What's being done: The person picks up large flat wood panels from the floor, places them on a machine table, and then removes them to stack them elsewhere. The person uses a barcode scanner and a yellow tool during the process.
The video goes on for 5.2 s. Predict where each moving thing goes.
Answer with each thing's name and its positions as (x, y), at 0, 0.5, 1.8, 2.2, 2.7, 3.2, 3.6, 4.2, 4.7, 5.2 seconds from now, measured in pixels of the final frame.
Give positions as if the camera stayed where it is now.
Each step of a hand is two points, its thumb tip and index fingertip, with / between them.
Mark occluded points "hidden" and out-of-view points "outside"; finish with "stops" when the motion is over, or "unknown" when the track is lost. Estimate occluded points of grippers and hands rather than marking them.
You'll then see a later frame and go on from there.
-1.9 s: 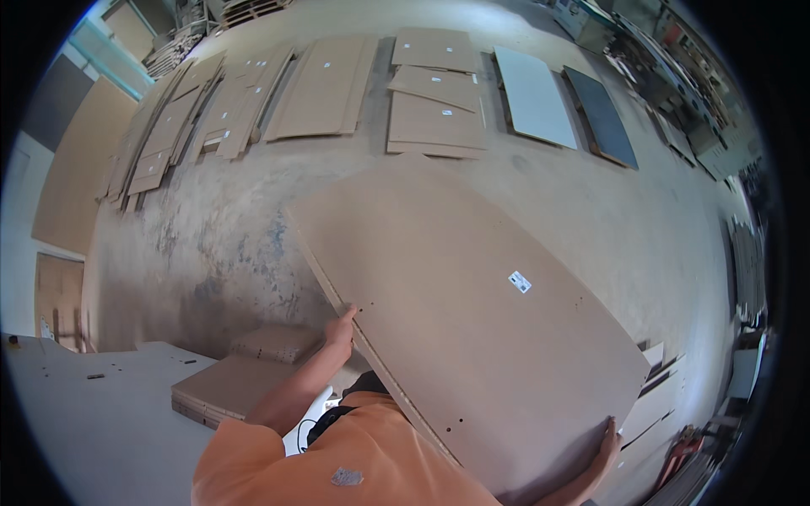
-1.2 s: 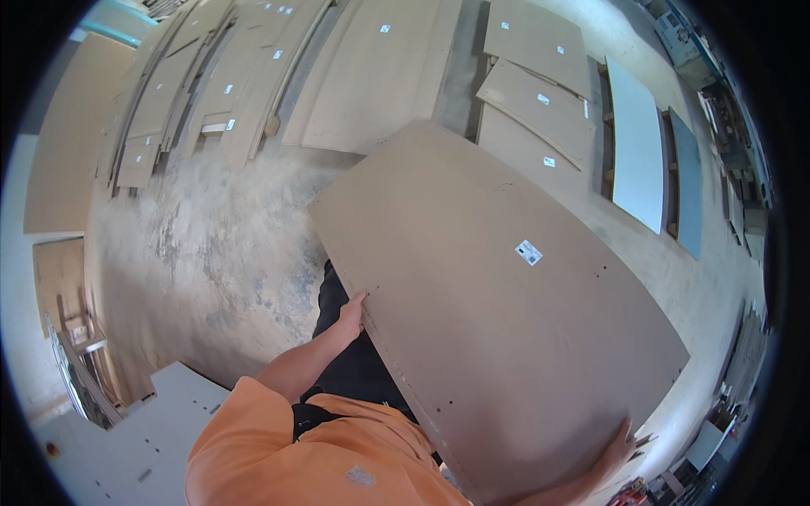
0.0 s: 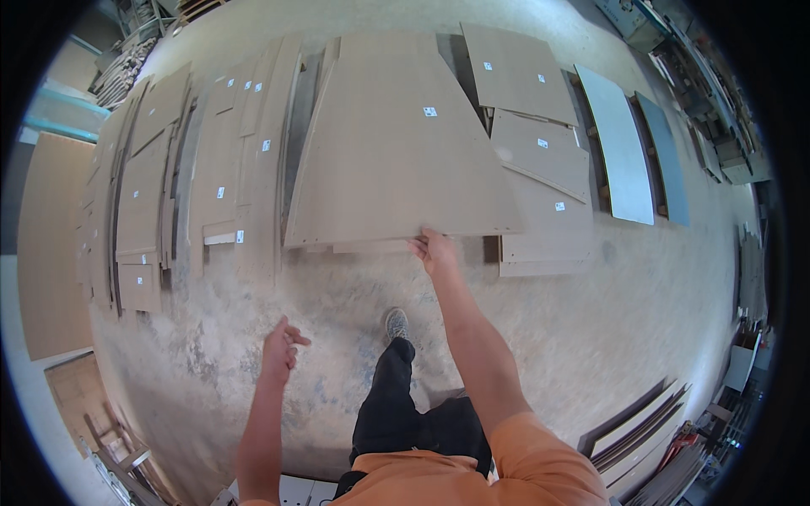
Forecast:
wide brown wood panel: (395, 145) (455, 178) hidden hidden hidden hidden hidden hidden hidden hidden
long narrow brown wood panel: hidden hidden (614, 487) (614, 487) (606, 496) outside outside outside outside outside
left hand: (285, 317)/(298, 333) (494, 392)/(484, 403) outside outside outside outside outside outside outside outside
right hand: (424, 233)/(423, 233) (478, 392)/(478, 392) outside outside (575, 502)/(571, 501) outside outside outside outside outside

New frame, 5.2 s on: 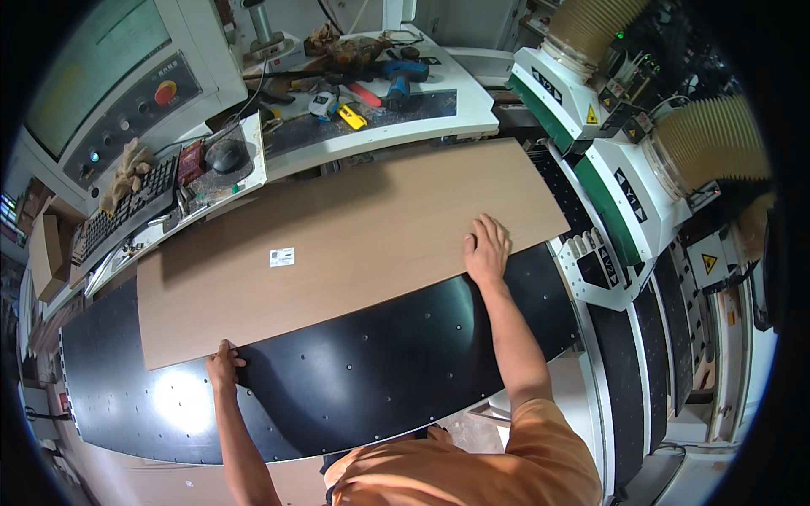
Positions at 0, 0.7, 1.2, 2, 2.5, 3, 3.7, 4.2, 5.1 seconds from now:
long narrow brown wood panel: (354, 247) (337, 247) (331, 239) (343, 239) (362, 229) (396, 209) stops
left hand: (223, 339)/(233, 352) (241, 335)/(255, 351) (246, 333)/(256, 340) (253, 349)/(259, 354) (251, 346)/(246, 344) (265, 354)/(258, 346) (353, 491)/(349, 493) outside outside
right hand: (471, 236)/(478, 222) (495, 230)/(498, 216) (491, 234)/(498, 223) (405, 390)/(409, 369) (357, 406)/(360, 386) (348, 405)/(351, 388) (463, 447)/(465, 439) (473, 443)/(477, 444) outside/(444, 497)

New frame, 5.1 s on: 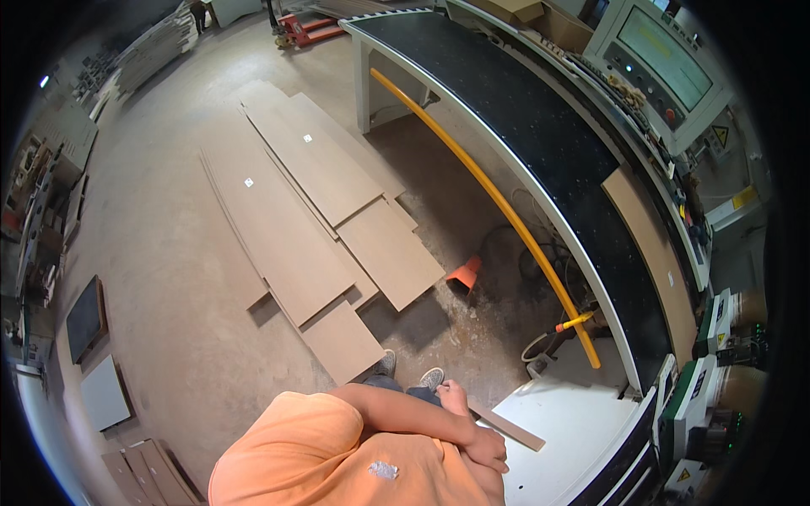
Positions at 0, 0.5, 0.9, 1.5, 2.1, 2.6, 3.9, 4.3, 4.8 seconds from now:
yellow air blow gun: (576, 321) (576, 321) (576, 321) (576, 321) (576, 321) (576, 321) (604, 325) (594, 298) (602, 324)
left hand: (504, 470)/(491, 463) (503, 469)/(487, 460) (499, 490)/(493, 481) (404, 361)/(394, 348) (468, 381)/(459, 371) (430, 325)/(415, 318) (567, 211)/(559, 208) (567, 209)/(559, 207) (563, 202)/(555, 199)
right hand: (437, 388)/(443, 385) (433, 388)/(438, 384) (443, 397)/(447, 395) (462, 445)/(458, 447) (457, 422)/(454, 426) (525, 355)/(528, 358) (582, 357)/(560, 350) (576, 331)/(548, 326) (580, 349)/(560, 349)

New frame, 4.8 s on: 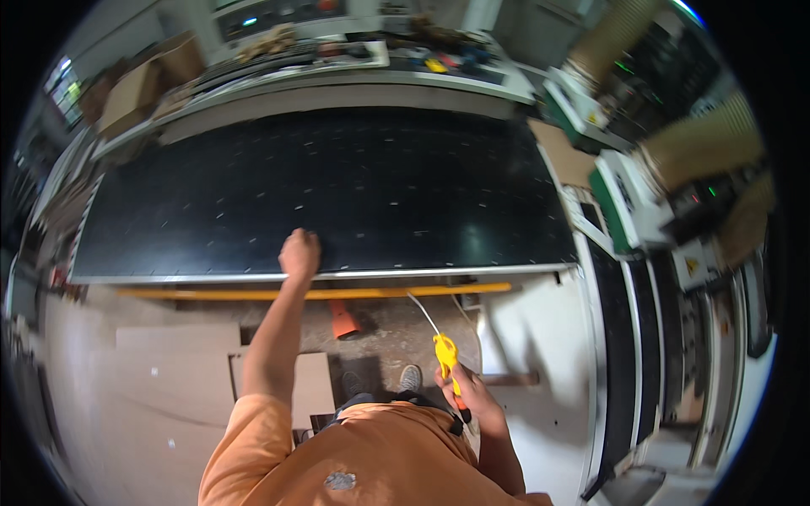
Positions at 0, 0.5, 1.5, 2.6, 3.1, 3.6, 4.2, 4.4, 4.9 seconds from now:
yellow air blow gun: (445, 357) (562, 366) (485, 342) (553, 340) (549, 337) (545, 338) (543, 344) (531, 336) (436, 377)
right hand: (459, 365)/(442, 379) (551, 368)/(532, 365) (483, 348)/(460, 358) (542, 344)/(522, 344) (538, 341)/(518, 342) (535, 342)/(514, 344) (541, 348)/(521, 348) (534, 341)/(512, 343) (457, 369)/(431, 384)

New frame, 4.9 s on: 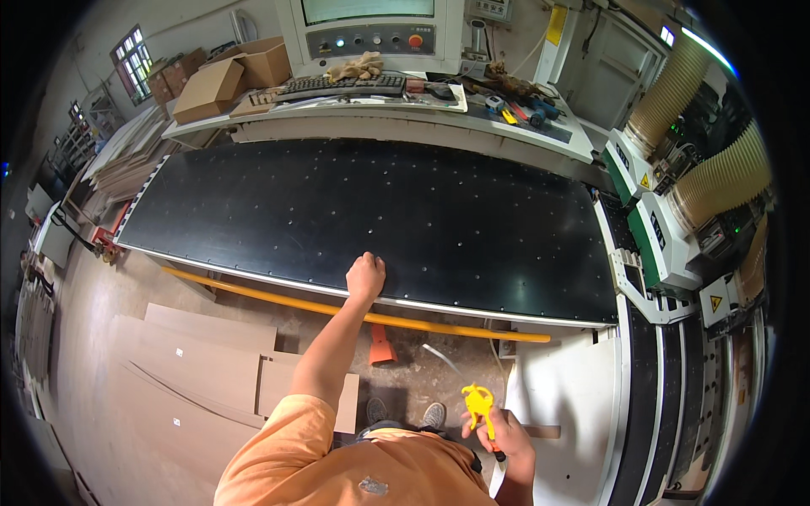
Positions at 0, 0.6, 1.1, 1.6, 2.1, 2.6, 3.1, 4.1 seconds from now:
yellow air blow gun: (478, 406) (528, 377) (562, 384) (561, 380) (561, 380) (473, 390) (584, 428) (582, 319)
right hand: (494, 406)/(466, 418) (532, 382)/(513, 395) (564, 389)/(543, 393) (561, 387)/(541, 391) (560, 386)/(540, 390) (486, 396)/(466, 412) (586, 433)/(569, 423) (581, 319)/(563, 328)

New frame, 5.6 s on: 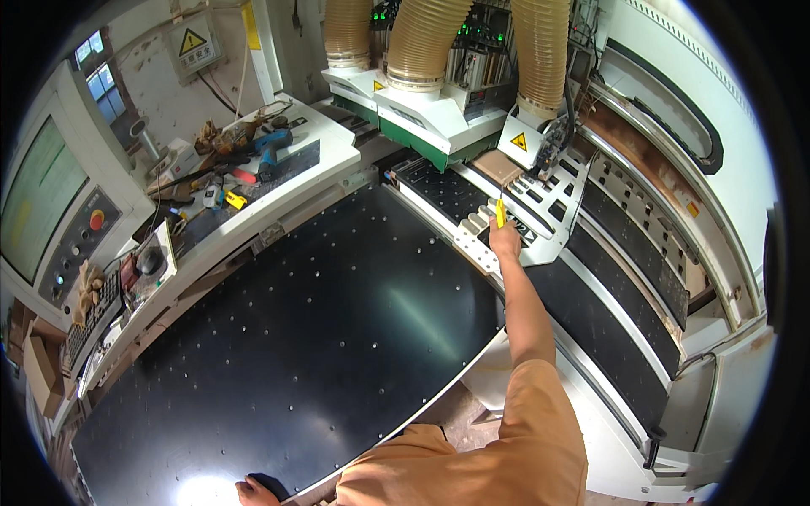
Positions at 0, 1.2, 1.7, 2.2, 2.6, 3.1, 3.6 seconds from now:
left hand: (245, 479)/(250, 488) (287, 407)/(285, 418) (291, 403)/(289, 412) (291, 403)/(289, 413) (289, 406)/(286, 418) (279, 407)/(279, 421) (279, 408)/(279, 421)
right hand: (492, 218)/(508, 227) (482, 225)/(495, 228) (488, 220)/(504, 224) (489, 221)/(503, 225) (481, 225)/(492, 231) (480, 225)/(499, 228) (481, 226)/(499, 228)

